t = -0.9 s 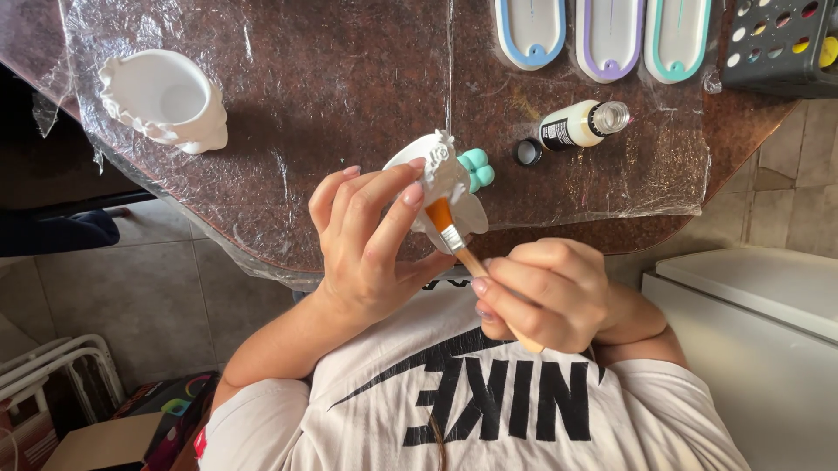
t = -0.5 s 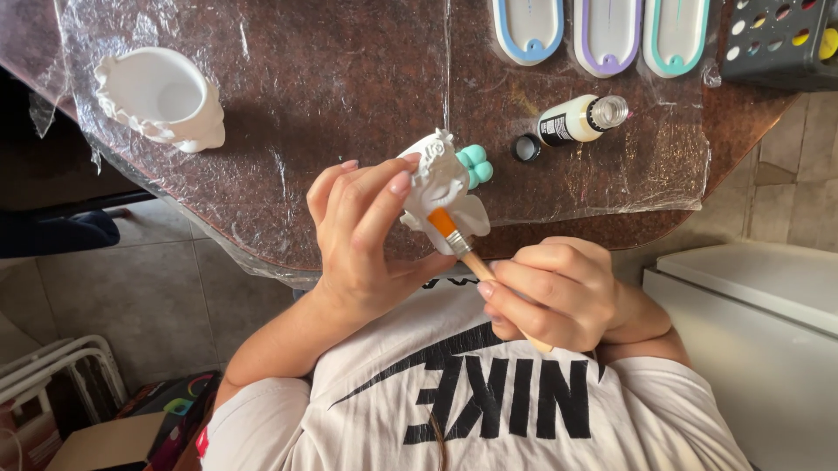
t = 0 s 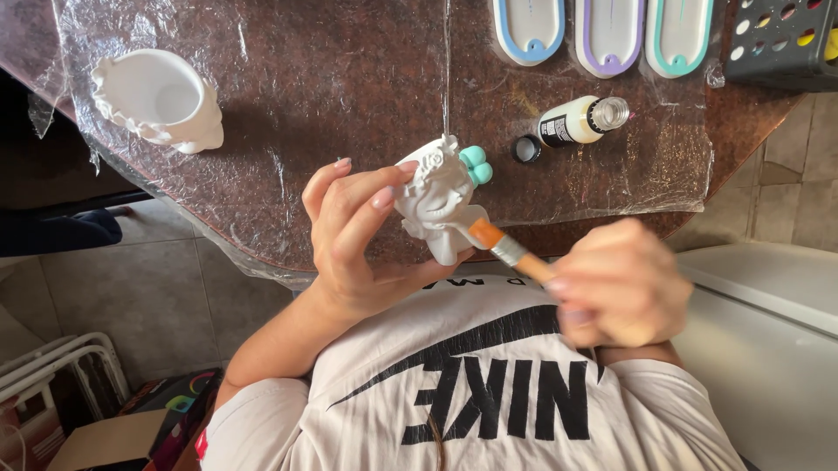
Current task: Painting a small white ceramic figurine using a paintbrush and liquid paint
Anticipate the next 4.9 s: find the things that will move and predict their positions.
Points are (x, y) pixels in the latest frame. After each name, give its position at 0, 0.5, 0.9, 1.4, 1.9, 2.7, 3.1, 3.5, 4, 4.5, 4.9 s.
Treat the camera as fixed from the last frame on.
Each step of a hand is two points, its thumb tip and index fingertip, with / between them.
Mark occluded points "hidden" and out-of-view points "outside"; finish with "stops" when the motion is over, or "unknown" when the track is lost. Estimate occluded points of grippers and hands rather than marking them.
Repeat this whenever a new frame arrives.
left hand: (469, 246)/(386, 199) (462, 267)/(377, 234) (446, 273)/(386, 255) (430, 267)/(412, 312) (435, 270)/(406, 307) (439, 274)/(400, 311) (439, 276)/(395, 301) (451, 273)/(386, 291) (447, 274)/(366, 273) (453, 270)/(314, 218) (451, 253)/(306, 210)
right hand: (575, 302)/(560, 292) (576, 239)/(556, 241) (569, 255)/(551, 246) (567, 297)/(556, 273) (627, 252)/(588, 252) (613, 194)/(591, 204) (639, 216)/(616, 201) (628, 250)/(613, 239) (630, 281)/(616, 255) (635, 296)/(619, 264) (580, 285)/(555, 256)

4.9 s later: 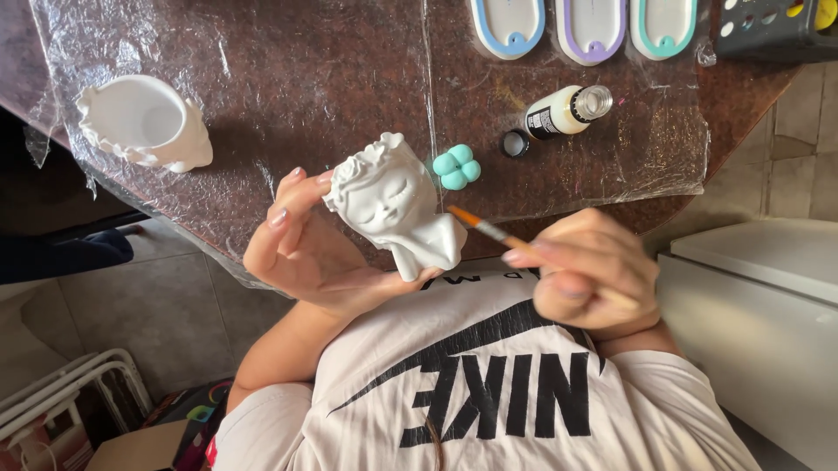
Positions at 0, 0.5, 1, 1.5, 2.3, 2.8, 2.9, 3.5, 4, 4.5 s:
left hand: (437, 257)/(284, 223) (442, 256)/(286, 225) (440, 254)/(294, 232) (438, 233)/(329, 194) (437, 222)/(356, 164) (435, 231)/(362, 157) (431, 229)/(364, 156) (438, 229)/(368, 163) (439, 220)/(358, 168) (438, 231)/(333, 177)
right hand: (566, 283)/(541, 255) (555, 289)/(533, 264) (593, 318)/(572, 280) (502, 288)/(482, 261) (510, 235)/(502, 227) (497, 232)/(499, 225) (485, 254)/(482, 236) (474, 203)/(475, 204) (563, 183)/(546, 186) (526, 261)/(525, 234)

